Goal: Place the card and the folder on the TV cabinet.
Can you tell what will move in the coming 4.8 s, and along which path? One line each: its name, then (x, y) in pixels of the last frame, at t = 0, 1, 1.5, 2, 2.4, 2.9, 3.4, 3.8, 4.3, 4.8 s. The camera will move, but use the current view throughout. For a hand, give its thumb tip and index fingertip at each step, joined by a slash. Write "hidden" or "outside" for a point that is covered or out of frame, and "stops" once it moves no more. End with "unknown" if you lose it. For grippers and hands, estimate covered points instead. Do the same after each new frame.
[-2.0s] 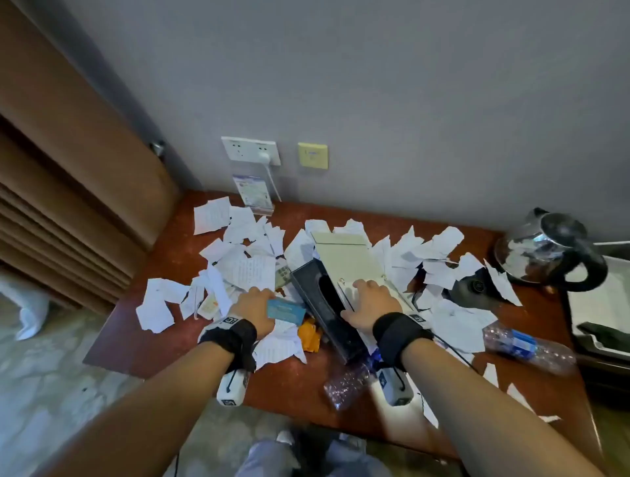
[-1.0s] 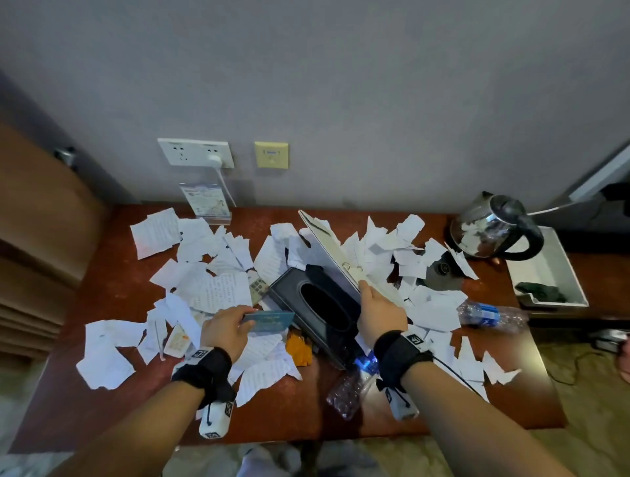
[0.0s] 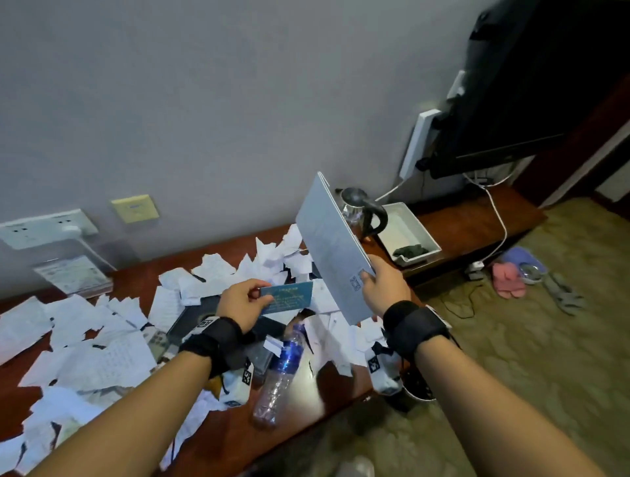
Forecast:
blue card: (286, 297) (522, 273) (549, 232) (553, 211) (534, 199) (518, 200) (494, 205) (481, 212) (476, 211) (475, 211)
white folder: (335, 248) (626, 245) outside (616, 189) (583, 186) (548, 187) (515, 196) (505, 202) (510, 195) (510, 195)
left hand: (269, 298)/(271, 289) (510, 270)/(511, 264) (538, 230)/(541, 224) (545, 211)/(545, 207) (524, 200)/(525, 197) (507, 204)/(509, 200) (487, 210)/(482, 210) (475, 217)/(471, 216) (468, 218)/(466, 214) (476, 214)/(464, 210)
right hand: (361, 273)/(358, 263) outside/(617, 262) outside (621, 203)/(610, 200) (585, 197)/(576, 197) (553, 201)/(548, 199) (526, 208)/(521, 207) (518, 213)/(513, 208) (515, 213)/(508, 211) (522, 204)/(515, 203)

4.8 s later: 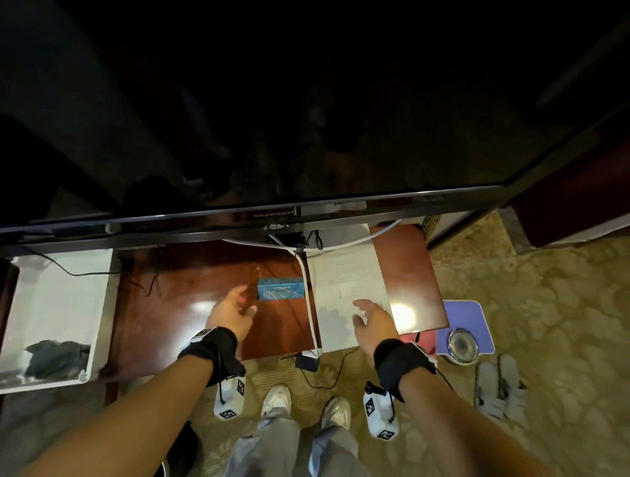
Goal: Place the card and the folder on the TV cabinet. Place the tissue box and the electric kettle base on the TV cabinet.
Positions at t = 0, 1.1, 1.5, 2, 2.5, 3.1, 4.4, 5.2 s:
left hand: (253, 306)/(245, 287) outside unknown
right hand: (355, 315)/(353, 302) outside outside unknown

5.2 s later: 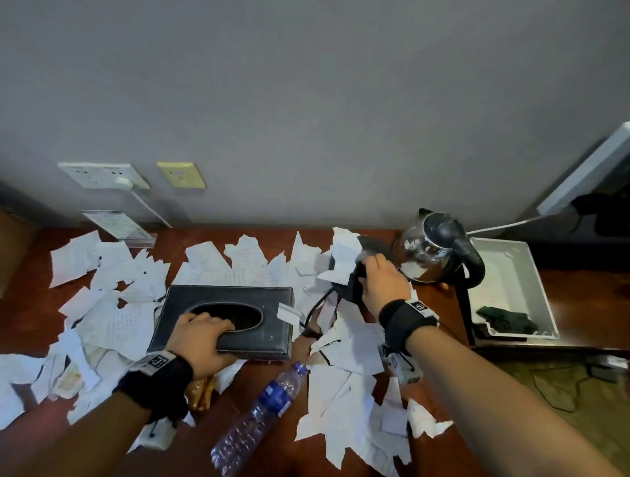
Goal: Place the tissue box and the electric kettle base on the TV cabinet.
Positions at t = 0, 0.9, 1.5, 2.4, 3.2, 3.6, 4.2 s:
black tissue box: (224, 321) (185, 302) (189, 284) (242, 274) (584, 422) outside outside
round black kettle base: (366, 266) (363, 217) (415, 187) (446, 282) outside outside outside
left hand: (240, 355)/(236, 330) (210, 334)/(205, 308) (212, 316)/(209, 288) (266, 316)/(262, 278) outside/(603, 430) outside outside
right hand: (363, 279)/(364, 263) (367, 238)/(371, 218) (424, 203)/(434, 180) (455, 294)/(455, 282) outside outside outside

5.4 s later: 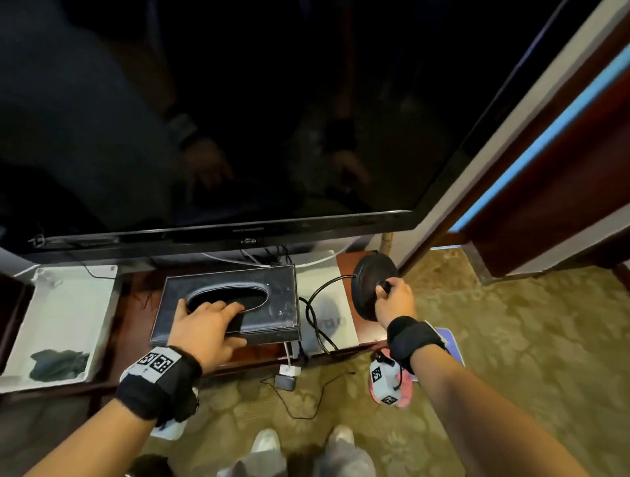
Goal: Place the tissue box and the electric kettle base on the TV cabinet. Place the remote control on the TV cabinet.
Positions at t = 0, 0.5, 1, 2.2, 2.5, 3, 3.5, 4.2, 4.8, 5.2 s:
black tissue box: (228, 305) (227, 331) (216, 355) (230, 338) (230, 335) (242, 330) stops
round black kettle base: (374, 285) (338, 285) (313, 272) (316, 272) (316, 272) (316, 272) (316, 272) hidden hidden hidden
left hand: (246, 335)/(242, 301) (261, 347)/(245, 323) (245, 378)/(231, 358) (233, 354)/(240, 333) (232, 349)/(235, 319) (211, 309)/(209, 289) outside unknown
right hand: (382, 289)/(387, 283) (340, 284)/(348, 280) (314, 272)/(321, 268) (303, 315)/(305, 304) (303, 306)/(305, 295) (287, 297)/(287, 289) (54, 425)/(61, 403) outside unknown

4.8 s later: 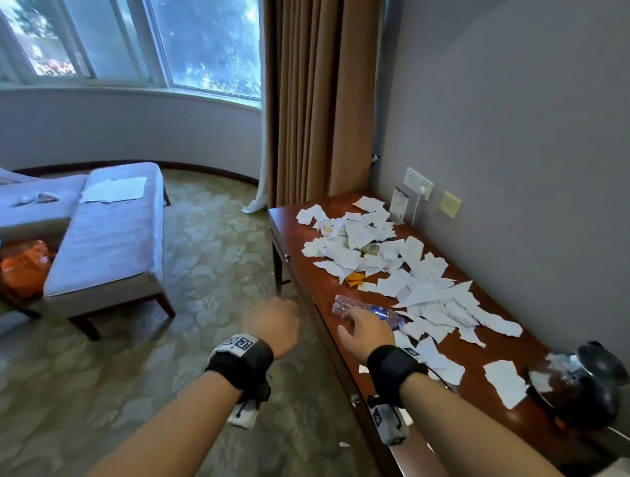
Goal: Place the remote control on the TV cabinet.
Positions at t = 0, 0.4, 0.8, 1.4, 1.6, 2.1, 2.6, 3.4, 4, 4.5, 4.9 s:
white remote control: hidden (325, 227) (325, 227) hidden hidden hidden (335, 216) (355, 197) (396, 241) (416, 328) (489, 476)
grey remote control: (370, 249) (370, 249) (370, 249) (370, 249) (369, 249) (367, 254) (368, 231) (372, 221) (393, 285) (402, 429) outside
left hand: (298, 316)/(296, 303) (292, 244)/(296, 236) (325, 226)/(330, 223) (329, 221)/(338, 221) (330, 228)/(341, 225) (331, 234)/(343, 227) (333, 217)/(341, 211) (361, 195)/(366, 195) (388, 247)/(410, 245) (407, 335)/(439, 336) outside
right hand: (338, 325)/(341, 318) (334, 255)/(338, 254) (361, 241)/(367, 242) (371, 240)/(375, 235) (369, 247)/(376, 239) (365, 255)/(376, 244) (359, 224)/(372, 223) (376, 201)/(388, 210) (399, 264)/(418, 278) (405, 398)/(442, 426) outside

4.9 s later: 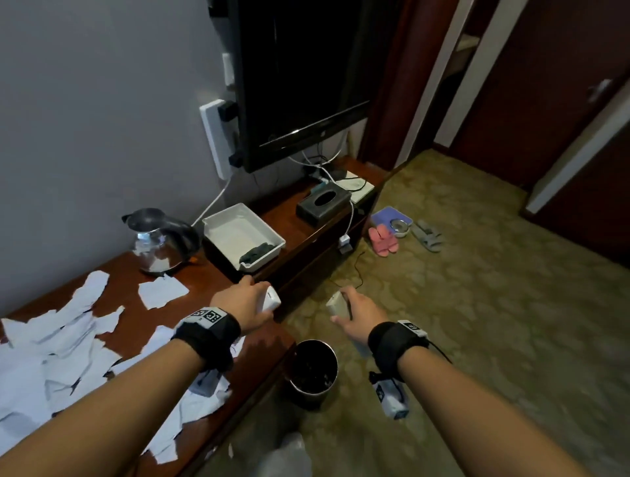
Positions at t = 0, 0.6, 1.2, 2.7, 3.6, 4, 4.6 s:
white remote control: (269, 300) (374, 231) (399, 187) (364, 171) (356, 183) stops
grey remote control: (344, 312) (428, 245) (428, 186) (384, 170) (360, 183) stops
left hand: (276, 310)/(272, 279) (377, 238)/(375, 218) (403, 194)/(393, 183) (370, 166)/(359, 173) (353, 177)/(343, 180) (353, 164)/(345, 165) (354, 139)/(344, 139)
right hand: (331, 316)/(340, 294) (422, 247)/(428, 235) (428, 192)/(424, 180) (375, 166)/(374, 164) (354, 177)/(354, 177) (359, 164)/(356, 164) (362, 133)/(360, 133)

